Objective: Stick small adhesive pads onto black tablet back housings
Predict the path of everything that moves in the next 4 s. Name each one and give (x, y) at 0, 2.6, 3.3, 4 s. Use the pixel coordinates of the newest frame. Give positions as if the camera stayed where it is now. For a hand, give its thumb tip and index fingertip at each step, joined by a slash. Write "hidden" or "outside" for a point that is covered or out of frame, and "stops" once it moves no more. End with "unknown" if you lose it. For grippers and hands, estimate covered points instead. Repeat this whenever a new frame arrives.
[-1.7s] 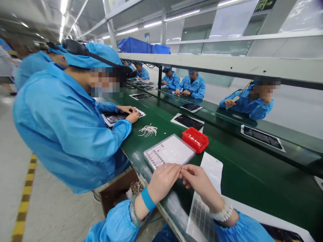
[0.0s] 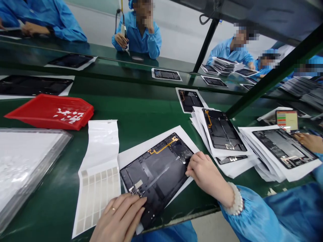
black tablet housing on white paper: (157, 175) (95, 92) stops
black tablet housing on white paper: (191, 100) (184, 121) (166, 166) (166, 166)
left hand: (139, 213)/(146, 201) (90, 212)/(101, 206) (81, 182)/(85, 168) (83, 179)/(89, 173)
right hand: (186, 169)/(189, 173) (197, 123)/(197, 114) (146, 195)/(144, 186) (83, 179)/(88, 183)

